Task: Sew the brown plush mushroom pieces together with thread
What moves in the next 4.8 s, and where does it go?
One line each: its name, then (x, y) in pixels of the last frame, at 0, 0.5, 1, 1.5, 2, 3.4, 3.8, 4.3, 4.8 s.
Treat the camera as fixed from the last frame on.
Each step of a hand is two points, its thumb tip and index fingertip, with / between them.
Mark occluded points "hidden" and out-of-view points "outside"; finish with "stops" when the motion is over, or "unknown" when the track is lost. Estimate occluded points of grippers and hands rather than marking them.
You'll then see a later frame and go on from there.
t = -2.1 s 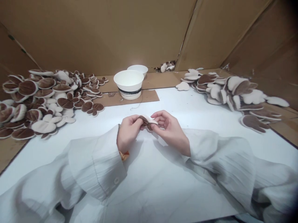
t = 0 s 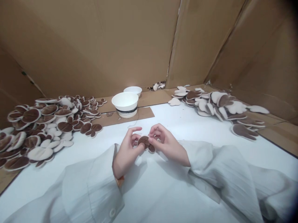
brown plush piece with white edging and two ears: (146, 143) (144, 144) (145, 142) (145, 143) (146, 142) (143, 136) (144, 137) stops
left hand: (146, 143)/(143, 130) (145, 143)/(142, 130) (145, 142)/(142, 131) (146, 142)/(143, 131) (147, 141)/(141, 130) (142, 135)/(138, 129) (146, 139)/(141, 129) stops
right hand: (148, 138)/(153, 136) (150, 137)/(154, 135) (151, 140)/(147, 143) (150, 142)/(146, 143) (150, 141)/(147, 142) (147, 141)/(147, 132) (146, 143)/(144, 137) (148, 145)/(147, 139) (144, 144)/(146, 140)

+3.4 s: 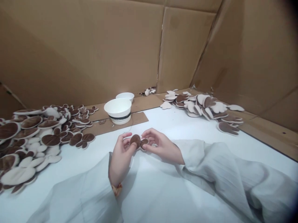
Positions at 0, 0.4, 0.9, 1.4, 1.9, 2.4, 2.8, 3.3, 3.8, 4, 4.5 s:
brown plush piece with white edging and two ears: (138, 142) (140, 143) (139, 146) (140, 145) (141, 148) (140, 150) (145, 141) (144, 142) (145, 143) (145, 143) (142, 140)
left hand: (138, 141)/(133, 135) (141, 145)/(136, 135) (138, 144)/(133, 135) (140, 145)/(134, 136) (139, 145)/(135, 137) (132, 145)/(133, 141) (137, 142)/(135, 134) (138, 144)/(139, 140) (141, 144)/(141, 141) (140, 143)/(139, 143) (137, 143)/(136, 142)
right hand: (143, 147)/(143, 138) (142, 149)/(140, 143) (144, 150)/(143, 144) (141, 150)/(142, 146) (142, 154)/(143, 150) (143, 152)/(142, 150) (145, 141)/(149, 143) (146, 146)/(145, 136) (147, 146)/(146, 141) (147, 147)/(146, 143) (146, 146)/(147, 132)

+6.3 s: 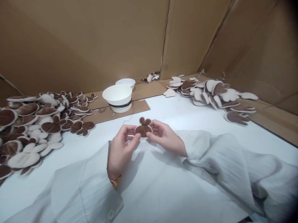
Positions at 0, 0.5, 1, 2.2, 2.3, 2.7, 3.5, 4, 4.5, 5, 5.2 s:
brown plush piece with white edging and two ears: (143, 128) (145, 129) (145, 132) (138, 138) (137, 138) (137, 139) (141, 141) (146, 145) stops
left hand: (140, 133)/(138, 129) (142, 134)/(142, 128) (143, 134)/(144, 134) (141, 141)/(141, 143) (141, 141)/(142, 144) (143, 140)/(143, 144) (141, 138)/(143, 136) (143, 142)/(144, 142) stops
right hand: (146, 133)/(146, 131) (146, 131)/(149, 133) (144, 137)/(146, 132) (143, 135)/(145, 136) (143, 135)/(144, 137) (144, 136)/(141, 129) (144, 133)/(148, 133) stops

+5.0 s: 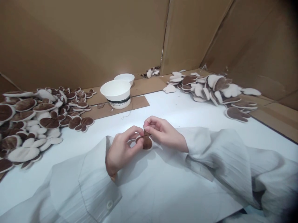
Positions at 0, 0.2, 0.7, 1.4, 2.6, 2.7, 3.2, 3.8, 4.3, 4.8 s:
brown plush piece with white edging and two ears: (145, 141) (146, 139) (145, 141) (138, 133) (139, 136) (139, 136) (141, 134) (140, 127) (140, 127) (135, 120)
left hand: (141, 139)/(143, 138) (141, 139)/(143, 137) (141, 140)/(144, 139) (140, 130)/(134, 122) (137, 127)/(136, 129) (136, 127)/(136, 129) (140, 128)/(140, 129) (133, 126)/(134, 118) (128, 122)/(133, 117) (118, 122)/(121, 116)
right hand: (144, 128)/(146, 128) (144, 127)/(146, 128) (143, 129)/(146, 129) (145, 130)/(142, 123) (145, 130)/(146, 129) (144, 129)/(146, 129) (144, 128)/(147, 126) (144, 129)/(145, 125) (144, 126)/(143, 124) (139, 118)/(139, 117)

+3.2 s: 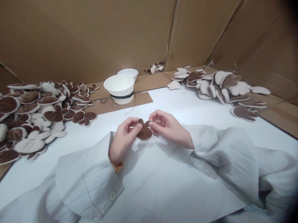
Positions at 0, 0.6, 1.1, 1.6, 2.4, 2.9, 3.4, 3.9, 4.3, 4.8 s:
brown plush piece with white edging and two ears: (144, 130) (144, 123) (144, 123) (139, 116) (52, 111) (76, 112) (82, 114) (89, 117) (90, 119) (91, 120)
left hand: (143, 124)/(143, 124) (137, 122)/(138, 114) (132, 118)/(137, 112) (122, 117)/(124, 112) (43, 109)/(47, 109) (72, 114)/(74, 113) (85, 122)/(86, 118) (91, 125)/(91, 126) (92, 129)/(93, 116) (93, 125)/(91, 117)
right hand: (148, 124)/(151, 122) (147, 124)/(148, 121) (148, 122)/(146, 120) (143, 114)/(142, 113) (89, 115)/(93, 112) (77, 121)/(78, 110) (85, 114)/(91, 119) (88, 121)/(92, 119) (92, 120)/(94, 119) (95, 118)/(97, 120)

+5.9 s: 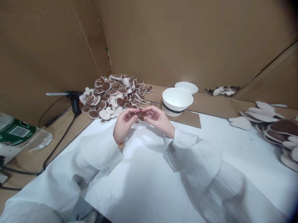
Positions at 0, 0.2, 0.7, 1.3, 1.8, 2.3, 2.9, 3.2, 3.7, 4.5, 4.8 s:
brown plush piece with white edging and two ears: (140, 115) (140, 116) (140, 117) (140, 120) (141, 122) (144, 122) (144, 123) (144, 123) (144, 126) (144, 124) (144, 123)
left hand: (138, 116)/(139, 112) (138, 117)/(140, 114) (141, 118)/(139, 114) (142, 122)/(140, 119) (141, 122)/(138, 121) (143, 123)/(141, 121) (144, 124)/(142, 121) (145, 126)/(143, 121) (144, 128)/(142, 126) (144, 125)/(144, 123) (145, 126)/(144, 117)
right hand: (144, 118)/(143, 112) (144, 117)/(144, 115) (143, 117)/(144, 114) (144, 119)/(146, 119) (143, 128)/(143, 119) (141, 129)/(145, 120) (142, 130)/(145, 120) (146, 128)/(147, 121) (148, 127)/(149, 125) (152, 122)/(148, 120) (149, 126)/(150, 120)

